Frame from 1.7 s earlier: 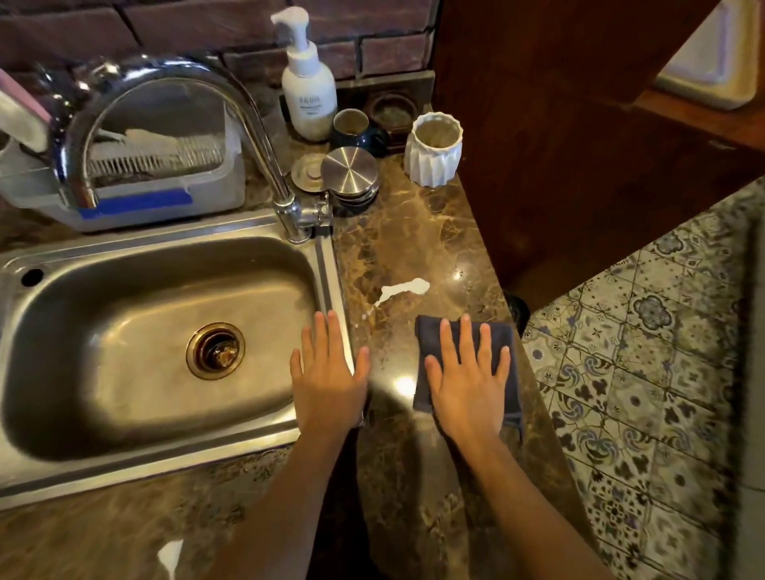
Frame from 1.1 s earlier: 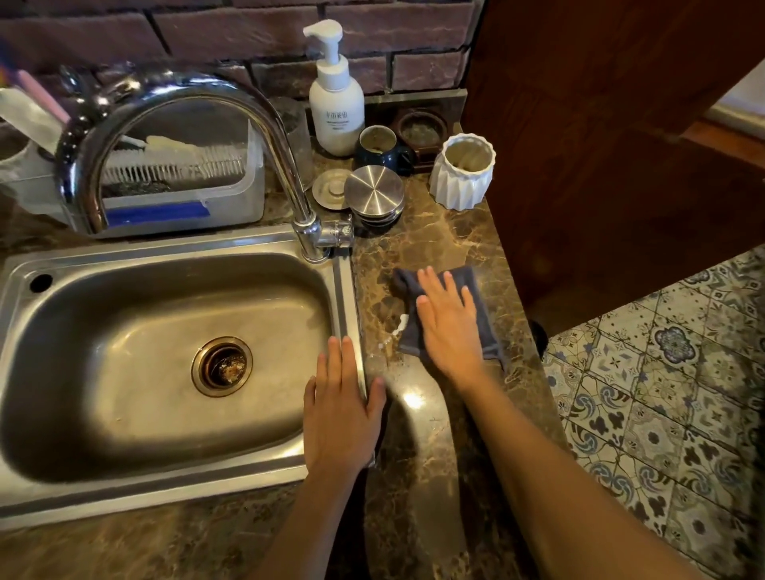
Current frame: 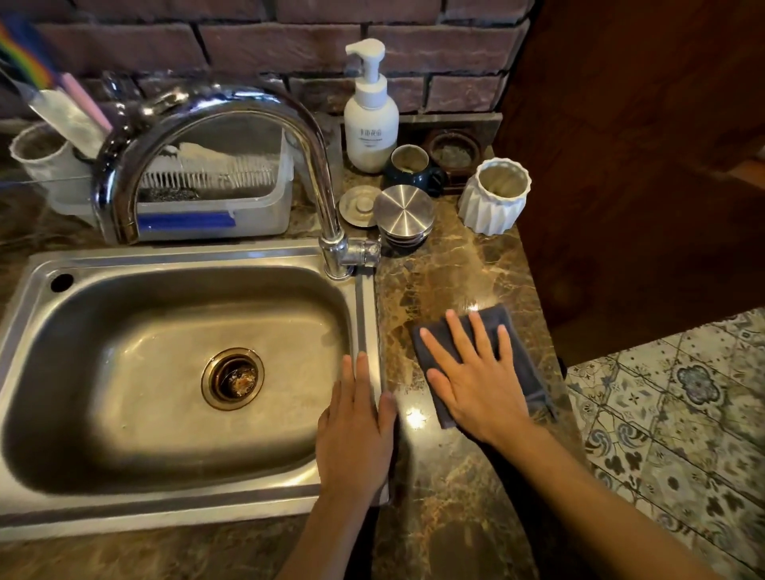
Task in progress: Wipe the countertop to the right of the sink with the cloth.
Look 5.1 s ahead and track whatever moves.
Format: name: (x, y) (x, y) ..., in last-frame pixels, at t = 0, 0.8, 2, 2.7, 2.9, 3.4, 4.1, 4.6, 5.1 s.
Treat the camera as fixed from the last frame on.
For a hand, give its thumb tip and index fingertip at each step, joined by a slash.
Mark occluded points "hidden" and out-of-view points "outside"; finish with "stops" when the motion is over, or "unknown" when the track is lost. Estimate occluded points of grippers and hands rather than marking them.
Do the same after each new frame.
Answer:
dark grey cloth: (480, 365) (438, 348) (466, 369) (441, 461) (516, 565) (448, 469) (517, 541) outside outside
left hand: (389, 391)/(363, 351) (394, 366)/(361, 333) (390, 371)/(362, 340) (381, 375)/(358, 343) (370, 448)/(356, 411) (369, 460)/(351, 414) (370, 472)/(354, 420) (359, 482)/(349, 432) (255, 527)/(255, 473)
right hand: (432, 369)/(429, 330) (385, 345)/(381, 304) (427, 352)/(436, 314) (394, 451)/(396, 401) (469, 556)/(470, 492) (399, 459)/(410, 406) (474, 504)/(502, 458) (562, 572)/(583, 518) outside

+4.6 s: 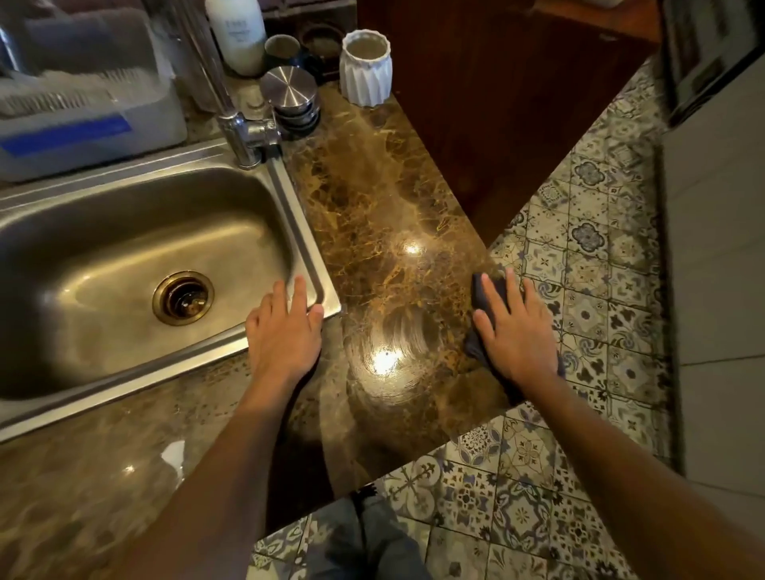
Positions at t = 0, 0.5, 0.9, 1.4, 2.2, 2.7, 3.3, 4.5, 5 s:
dark grey cloth: (508, 329) (427, 394) (381, 362) (363, 443) (288, 414) (308, 395) (251, 418) (226, 490) (80, 554)
left hand: (316, 301)/(299, 275) (236, 334)/(224, 303) (107, 454)/(87, 424) (106, 460)/(88, 421) (108, 457)/(88, 421) (108, 458)/(86, 422) outside outside outside
right hand: (480, 312)/(489, 281) (390, 396)/(385, 354) (339, 349)/(355, 309) (321, 450)/(325, 404) (243, 415)/(254, 366) (269, 384)/(293, 341) (216, 400)/(238, 358) (188, 500)/(209, 443) (22, 578)/(39, 510)

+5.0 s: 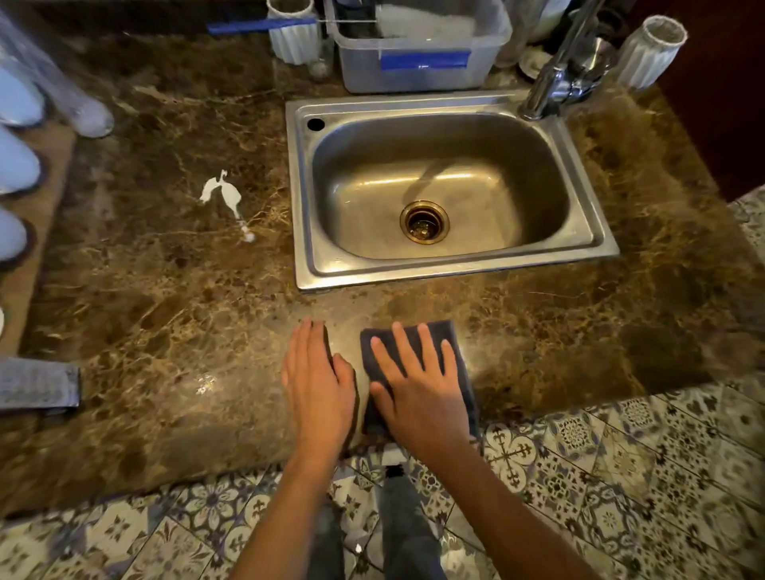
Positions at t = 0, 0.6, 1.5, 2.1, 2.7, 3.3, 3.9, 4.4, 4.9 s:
dark grey cloth: (418, 380) (346, 375) (341, 407) (272, 405) (182, 429) (102, 416) (74, 418) (129, 265) (196, 353)
small milk carton with straw: (38, 384) (38, 384) (50, 377) outside outside outside outside outside outside
left hand: (332, 357)/(319, 326) (245, 377)/(226, 345) (151, 381)/(133, 351) (92, 391)/(66, 370) (34, 410)/(15, 379) (15, 416)/(7, 389) outside (37, 406)/(17, 375) (86, 318)/(79, 294)
right hand: (378, 385)/(383, 341) (308, 371)/(318, 330) (306, 417)/(315, 370) (233, 424)/(235, 375) (136, 450)/(152, 398) (49, 433)/(66, 384) (18, 425)/(40, 374) (85, 273)/(96, 237) (163, 368)/(170, 326)

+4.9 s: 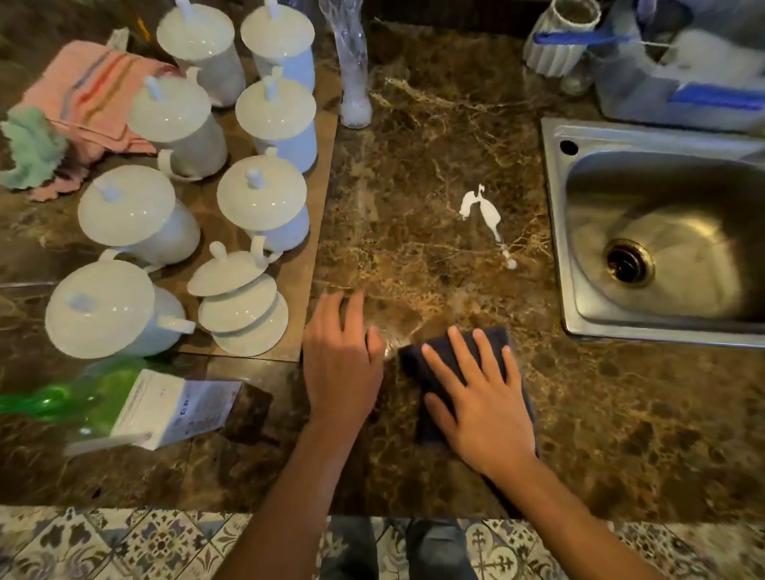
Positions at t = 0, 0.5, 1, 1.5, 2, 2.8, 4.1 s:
dark grey cloth: (466, 385) (386, 257) (393, 213) (470, 117) (454, 232) (499, 135) (463, 181)
left hand: (364, 327)/(353, 299) (365, 312)/(336, 286) (376, 228)/(353, 209) (389, 217)/(363, 197) (388, 221)/(362, 201) (389, 221)/(364, 194) (380, 213)/(354, 188)
right hand: (430, 393)/(431, 347) (347, 263)/(346, 224) (360, 225)/(344, 186) (444, 114)/(441, 87) (418, 246)/(408, 210) (473, 139)/(470, 111) (424, 175)/(424, 147)

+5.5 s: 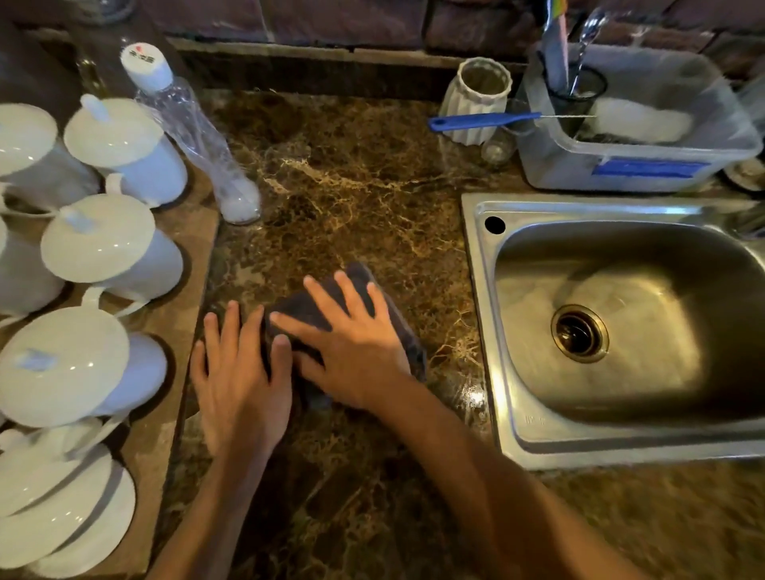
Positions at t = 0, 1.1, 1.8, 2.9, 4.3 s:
dark grey cloth: (344, 335) (354, 395) (455, 353) (521, 404) (485, 230)
left hand: (276, 335)/(255, 308) (270, 340)/(265, 307) (353, 352)/(341, 311) (419, 305)/(401, 270) (452, 280)/(421, 253)
right hand: (297, 353)/(285, 313) (296, 422)/(291, 370) (411, 348)/(422, 307) (478, 386)/(482, 336) (465, 228)/(476, 203)

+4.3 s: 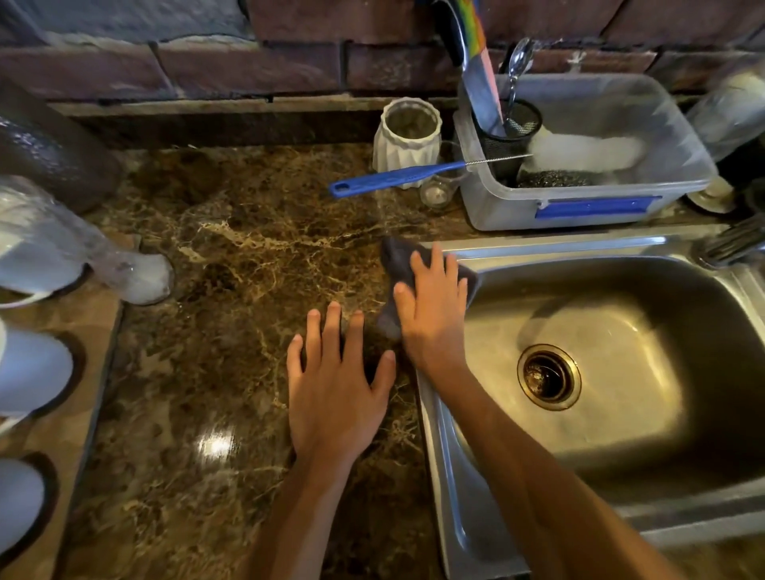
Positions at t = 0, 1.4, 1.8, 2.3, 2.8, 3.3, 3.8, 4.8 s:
dark grey cloth: (424, 285) (454, 263) (498, 266) (638, 256) (561, 251) (626, 254) (440, 267) (402, 356)
left hand: (384, 352)/(353, 317) (439, 301)/(412, 258) (442, 307)/(414, 258) (442, 313)/(413, 261) (438, 314)/(415, 262) (442, 301)/(413, 258) (378, 347)/(358, 307) (375, 368)/(360, 324)
right hand: (401, 285)/(415, 254) (441, 292)/(423, 246) (478, 301)/(479, 244) (616, 303)/(635, 234) (547, 303)/(555, 240) (602, 274)/(639, 218) (444, 299)/(416, 247) (408, 373)/(398, 332)

